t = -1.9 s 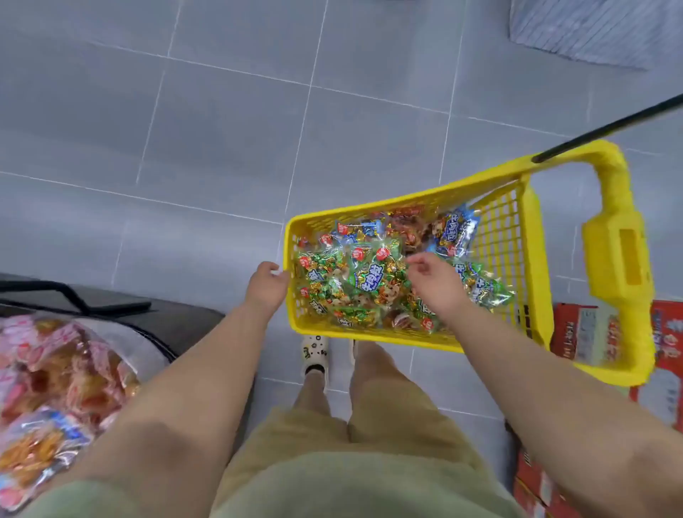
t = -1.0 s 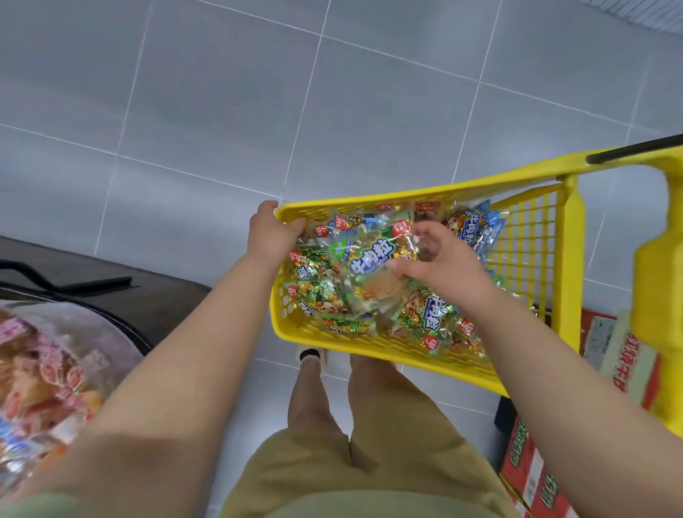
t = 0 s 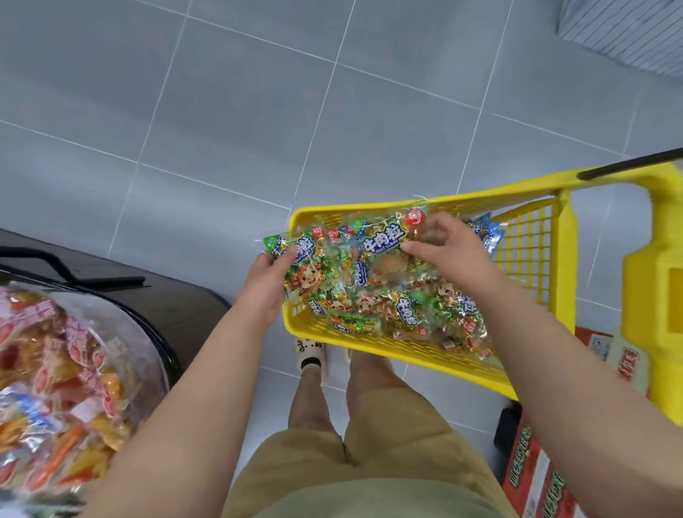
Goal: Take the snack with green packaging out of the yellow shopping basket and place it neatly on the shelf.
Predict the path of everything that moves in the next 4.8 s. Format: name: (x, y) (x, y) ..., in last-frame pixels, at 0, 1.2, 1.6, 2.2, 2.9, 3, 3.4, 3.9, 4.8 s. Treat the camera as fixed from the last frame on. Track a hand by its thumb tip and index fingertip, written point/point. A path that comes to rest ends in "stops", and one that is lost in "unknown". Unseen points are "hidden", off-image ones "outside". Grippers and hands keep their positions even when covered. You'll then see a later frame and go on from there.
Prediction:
green snack packet: (388, 244) (169, 336) outside outside outside outside hidden outside outside
green snack packet: hidden (357, 282) (94, 463) outside outside outside outside outside outside
left hand: (296, 246)/(295, 251) (180, 303)/(171, 289) outside outside outside outside unknown
right hand: (398, 244)/(413, 235) (379, 280)/(387, 269) (137, 450)/(143, 447) outside outside outside outside outside outside

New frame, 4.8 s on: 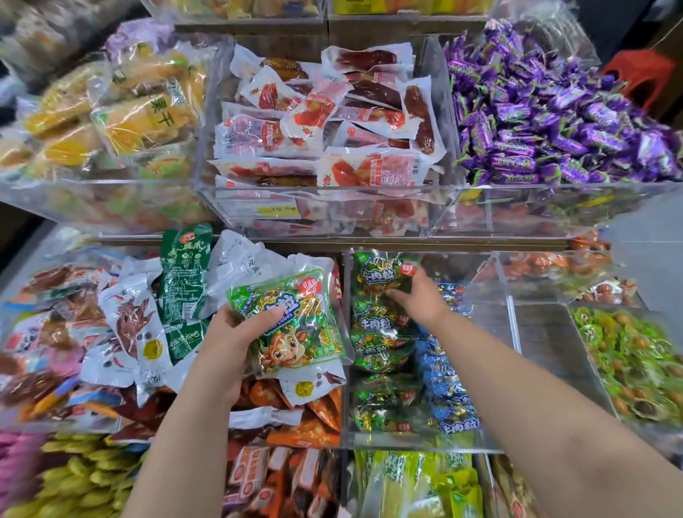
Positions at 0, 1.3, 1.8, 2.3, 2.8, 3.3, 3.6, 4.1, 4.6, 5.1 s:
green snack packet: hidden (304, 310) (334, 310) (390, 298) (386, 306) (385, 315) (385, 315) hidden hidden hidden
green snack packet: (288, 321) (382, 285) (390, 276) (390, 276) (390, 276) (390, 276) (390, 276) hidden hidden hidden
left hand: (284, 314)/(269, 297) (295, 288)/(286, 292) (323, 300)/(304, 298) (348, 301)/(333, 278) (353, 322)/(317, 277) (418, 413)/(428, 411) outside outside outside outside
right hand: (384, 289)/(403, 267) (385, 295)/(395, 282) (417, 295)/(434, 292) (401, 308)/(420, 302) (394, 323)/(419, 302) (489, 433)/(490, 431) outside outside outside outside

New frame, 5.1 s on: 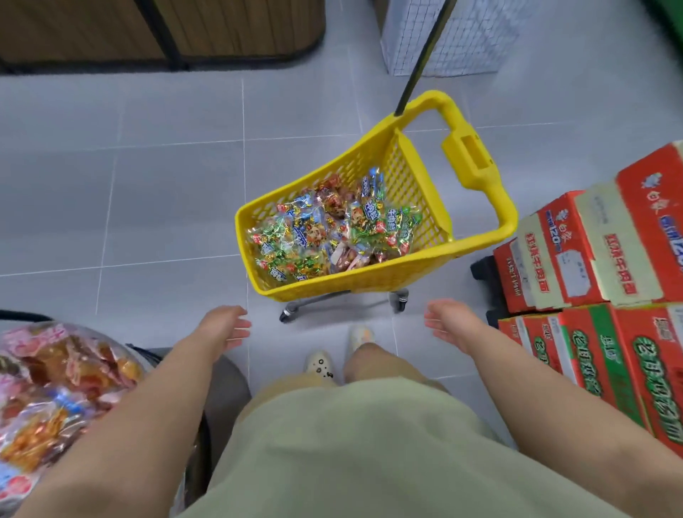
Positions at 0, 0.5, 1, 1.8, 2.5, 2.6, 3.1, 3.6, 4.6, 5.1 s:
green snack packet: hidden (284, 256) (285, 253) (255, 234) (219, 277) (220, 274) hidden hidden hidden hidden
green snack packet: hidden hidden hidden hidden (274, 258) (274, 248) (240, 264) (222, 290) (144, 402) outside
green snack packet: hidden hidden hidden hidden hidden hidden hidden (272, 258) (145, 288) outside
left hand: (244, 311)/(246, 314) (256, 264)/(254, 271) (250, 263)/(246, 271) (243, 240)/(239, 239) (205, 266)/(208, 268) (208, 263)/(212, 265) (237, 256)/(230, 254) (218, 277)/(210, 283) (121, 385)/(74, 427) outside
right hand: (427, 305)/(427, 306) (352, 226)/(351, 228) (305, 264)/(304, 255) (266, 213)/(267, 219) (286, 251)/(292, 246) (288, 241)/(295, 235) (255, 230)/(259, 235) (278, 261)/(288, 252) (170, 274)/(166, 271) outside

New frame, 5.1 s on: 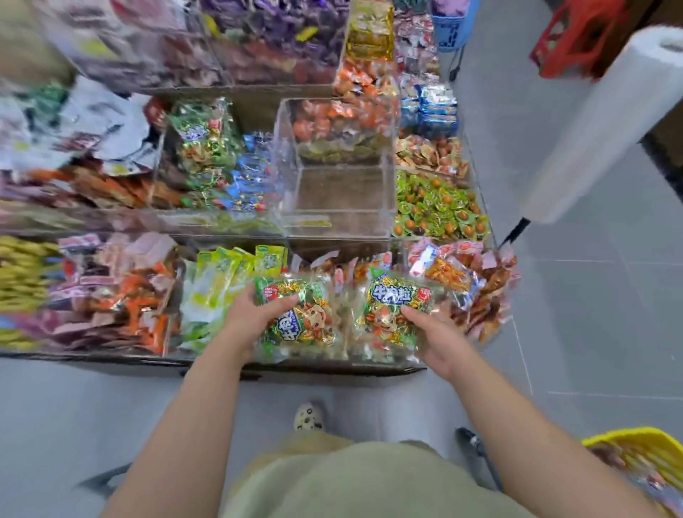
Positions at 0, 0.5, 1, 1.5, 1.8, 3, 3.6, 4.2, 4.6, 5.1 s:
green snack packet: hidden hidden hidden hidden hidden (118, 159) (151, 153) (194, 180) (188, 161) (199, 179)
green snack packet: (298, 315) (210, 227) (131, 179) (101, 148) (110, 144) (205, 170) hidden hidden hidden hidden
green snack packet: (396, 309) (320, 218) (230, 157) (203, 155) (200, 152) (201, 144) stops
left hand: (303, 298)/(259, 279) (194, 202)/(191, 208) (109, 149)/(110, 168) (71, 118)/(80, 132) (85, 113)/(105, 129) (91, 126)/(89, 140) (132, 146)/(141, 142) (168, 161)/(163, 141) (177, 166)/(158, 113) (198, 183)/(203, 129)
right hand: (401, 309)/(405, 305) (318, 224)/(341, 222) (231, 161)/(252, 160) (198, 160)/(230, 146) (207, 151)/(246, 139) (182, 178)/(230, 176) (176, 134)/(185, 139) (192, 186)/(214, 172) (188, 174)/(201, 149) (225, 129)/(248, 132)

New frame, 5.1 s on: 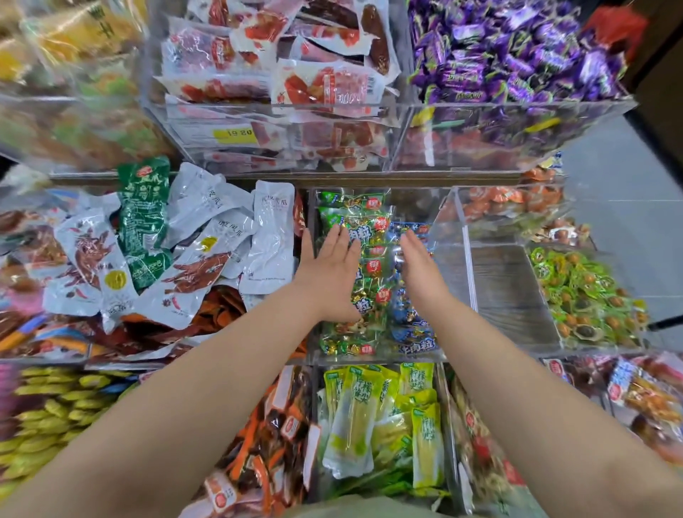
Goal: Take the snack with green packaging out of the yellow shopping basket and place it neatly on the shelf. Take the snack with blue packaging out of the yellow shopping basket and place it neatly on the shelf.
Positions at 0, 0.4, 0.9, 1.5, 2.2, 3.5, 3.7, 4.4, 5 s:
left hand: (360, 311)/(357, 233) (371, 315)/(359, 222) (386, 305)/(362, 223) (451, 477)/(453, 483) outside outside outside outside outside
right hand: (397, 237)/(405, 229) (385, 209)/(384, 218) (410, 246)/(406, 240) outside outside outside outside outside outside

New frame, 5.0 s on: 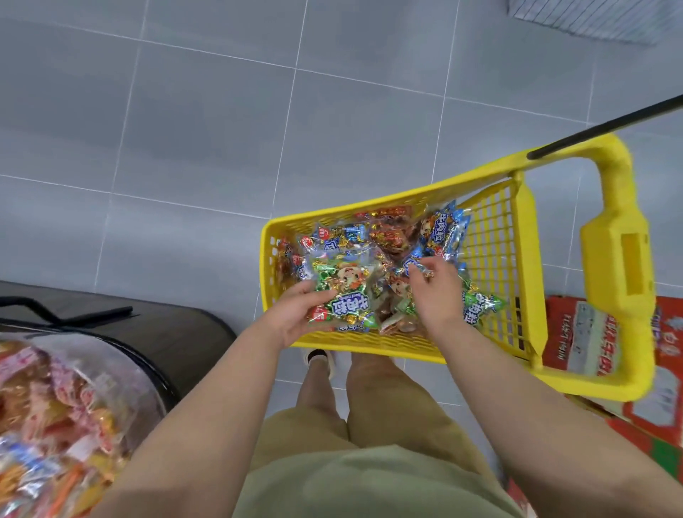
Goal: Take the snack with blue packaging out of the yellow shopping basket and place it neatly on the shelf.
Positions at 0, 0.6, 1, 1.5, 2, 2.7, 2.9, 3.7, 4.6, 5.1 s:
green snack packet: (344, 290) (361, 282) hidden hidden hidden hidden hidden hidden hidden hidden
green snack packet: hidden (414, 290) (395, 268) (360, 281) (235, 370) outside outside outside outside outside
green snack packet: hidden hidden (460, 313) (447, 308) (312, 331) outside outside outside outside outside
left hand: (337, 294)/(328, 288) (363, 282)/(352, 263) (402, 263)/(349, 247) (370, 271)/(322, 260) (246, 370)/(222, 364) outside outside outside outside outside
right hand: (410, 263)/(415, 262) (421, 286)/(440, 289) (436, 266)/(434, 273) (461, 312)/(456, 298) (332, 329)/(323, 299) outside outside outside outside outside

